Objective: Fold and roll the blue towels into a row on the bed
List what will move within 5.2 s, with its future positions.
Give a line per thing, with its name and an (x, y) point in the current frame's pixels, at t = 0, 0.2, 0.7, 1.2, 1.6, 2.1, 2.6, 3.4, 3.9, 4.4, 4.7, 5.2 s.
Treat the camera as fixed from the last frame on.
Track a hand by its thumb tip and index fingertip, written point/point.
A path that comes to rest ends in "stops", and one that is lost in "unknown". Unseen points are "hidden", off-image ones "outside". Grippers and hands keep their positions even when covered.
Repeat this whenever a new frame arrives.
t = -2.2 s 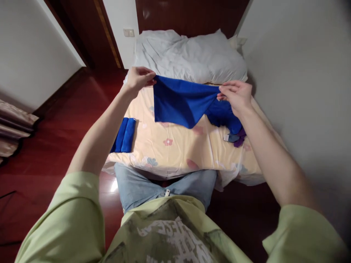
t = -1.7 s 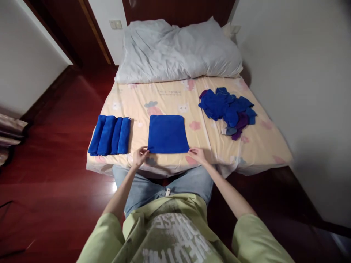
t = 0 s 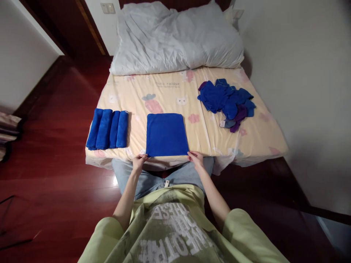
blue towel: (167, 134) (166, 138) (166, 138) (166, 139) (166, 139) (165, 135) (165, 141) (166, 139) (166, 139) (165, 126) stops
left hand: (147, 153)/(145, 157) (145, 157)/(142, 160) (157, 134)/(156, 127) (152, 120)/(153, 116) (151, 123)/(154, 123) (146, 116)/(146, 117) (144, 127)/(144, 130) (148, 117)/(148, 118) (150, 119)/(149, 119) (152, 106)/(150, 102) (161, 112)/(157, 106) (157, 139)/(158, 131)
right hand: (187, 151)/(189, 152) (187, 155)/(189, 156) (174, 131)/(175, 124) (177, 120)/(178, 116) (178, 123)/(178, 118) (183, 115)/(185, 120) (186, 127)/(188, 133) (181, 117)/(182, 120) (178, 119)/(183, 121) unknown

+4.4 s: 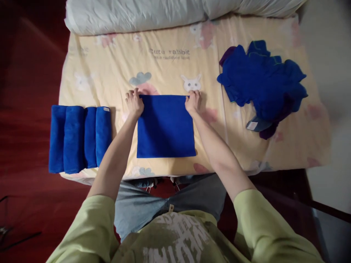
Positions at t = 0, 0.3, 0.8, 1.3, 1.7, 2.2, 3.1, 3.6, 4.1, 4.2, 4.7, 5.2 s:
blue towel: (166, 126) (164, 126) (164, 126) (164, 126) (165, 136) (166, 133) (166, 130) (166, 130) (165, 131) (165, 131) (165, 130) (165, 141)
left hand: (145, 96)/(142, 88) (159, 106)/(153, 95) (156, 152)/(156, 138) (140, 161)/(147, 152) (136, 170)/(145, 164) (138, 166)/(140, 161) (136, 154)/(137, 152) (137, 152)/(137, 151) (138, 155)/(138, 152) (139, 158)/(142, 154) (140, 158)/(144, 155) (137, 172)/(143, 166)

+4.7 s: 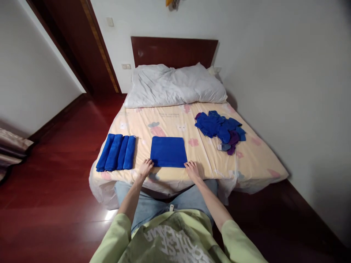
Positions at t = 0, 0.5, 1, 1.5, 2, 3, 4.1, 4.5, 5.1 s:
blue towel: (168, 152) (168, 159) (168, 156) (168, 156) (168, 156) (169, 163) stops
left hand: (151, 166)/(154, 165) (148, 176)/(153, 172) (149, 167)/(150, 166) (149, 163)/(150, 163) (150, 163)/(150, 163) (150, 175)/(155, 171) (149, 167)/(150, 167) (149, 163)/(150, 166) (150, 164)/(149, 165)
right hand: (188, 168)/(183, 165) (189, 175)/(182, 173) (189, 169)/(187, 167) (187, 165)/(187, 166) (186, 165)/(187, 166) (189, 176)/(184, 172) (188, 167)/(187, 168) stops

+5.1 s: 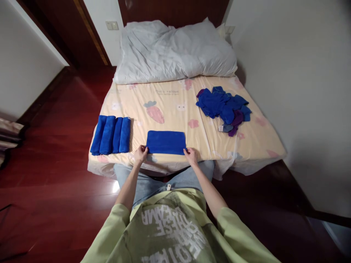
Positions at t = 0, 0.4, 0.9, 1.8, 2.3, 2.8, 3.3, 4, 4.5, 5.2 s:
blue towel: (166, 142) (166, 143) (167, 144) (167, 147) (166, 147) (166, 148) stops
left hand: (147, 147)/(146, 148) (147, 147)/(145, 148) (149, 155)/(152, 148) (148, 155)/(149, 152) (147, 149)/(147, 151) (146, 150)/(145, 149) (147, 151)/(145, 150) (149, 158)/(153, 150) (145, 159)/(150, 153) (145, 149)/(145, 147)
right hand: (184, 149)/(185, 150) (184, 149)/(186, 150) (184, 156)/(181, 152) (186, 158)/(184, 153) (185, 150)/(185, 150) (184, 150)/(185, 150) (184, 150)/(186, 150) (185, 156)/(180, 149) (186, 156)/(181, 152) (184, 148)/(184, 149)

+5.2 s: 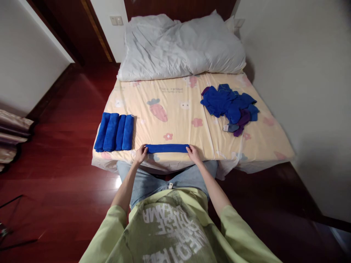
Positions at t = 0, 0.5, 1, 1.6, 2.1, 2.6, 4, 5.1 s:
blue towel: (167, 148) (168, 148) (167, 147) (153, 150) (120, 134) (116, 133) (119, 130) (119, 130)
left hand: (148, 147)/(147, 145) (148, 148)/(148, 146) (150, 152)/(153, 147) (141, 165)/(143, 161) (124, 155)/(128, 153) (122, 151)/(126, 149) (172, 145)/(171, 147) (172, 147)/(171, 148)
right hand: (187, 147)/(186, 148) (186, 147)/(187, 145) (184, 152)/(182, 145) (176, 139)/(172, 138) (127, 116)/(125, 117) (122, 118)/(120, 119) (204, 129)/(203, 127) (228, 103)/(229, 106)

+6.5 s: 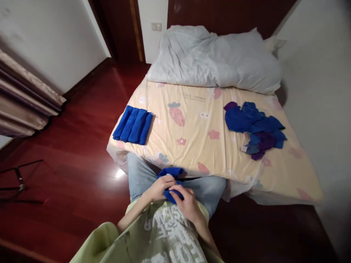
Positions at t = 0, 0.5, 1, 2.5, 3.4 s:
blue towel: (172, 183) (195, 191) (194, 184) (186, 157) (214, 138)
left hand: (175, 191)/(176, 191) (167, 184)/(166, 183) (136, 168)/(138, 167) (118, 125)/(125, 124) (153, 102)/(154, 102)
right hand: (172, 192)/(168, 191) (226, 187)/(226, 185) (240, 183)/(242, 185) (292, 169)/(293, 169) (309, 141)/(308, 141)

